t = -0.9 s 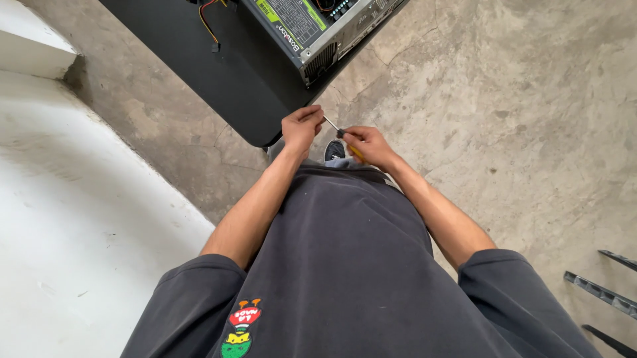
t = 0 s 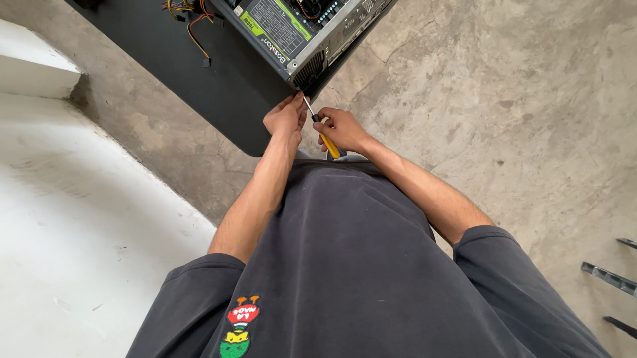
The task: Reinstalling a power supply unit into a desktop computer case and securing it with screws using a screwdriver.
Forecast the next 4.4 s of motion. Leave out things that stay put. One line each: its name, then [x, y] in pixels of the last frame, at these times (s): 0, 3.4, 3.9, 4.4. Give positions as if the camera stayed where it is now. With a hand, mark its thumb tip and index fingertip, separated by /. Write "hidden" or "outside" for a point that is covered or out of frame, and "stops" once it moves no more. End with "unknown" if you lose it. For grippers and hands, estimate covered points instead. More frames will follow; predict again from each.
right hand: [316, 124]/[314, 124] [317, 113]/[321, 119] [314, 117]/[326, 113] [308, 112]/[322, 113]

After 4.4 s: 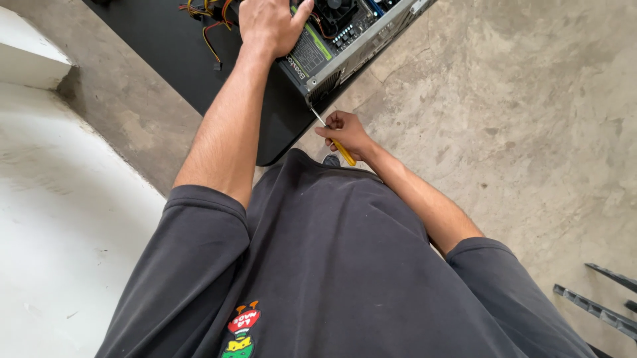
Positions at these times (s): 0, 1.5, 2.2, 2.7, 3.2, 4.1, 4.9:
yellow-handled screwdriver: [334, 140] [329, 132] [331, 133] [331, 136] [338, 141] [293, 128] [241, 59]
right hand: [316, 124]/[330, 127] [320, 147]/[331, 135] [331, 127]/[329, 145] [326, 123]/[326, 139] [335, 132]/[334, 148] [309, 135]/[300, 121] outside

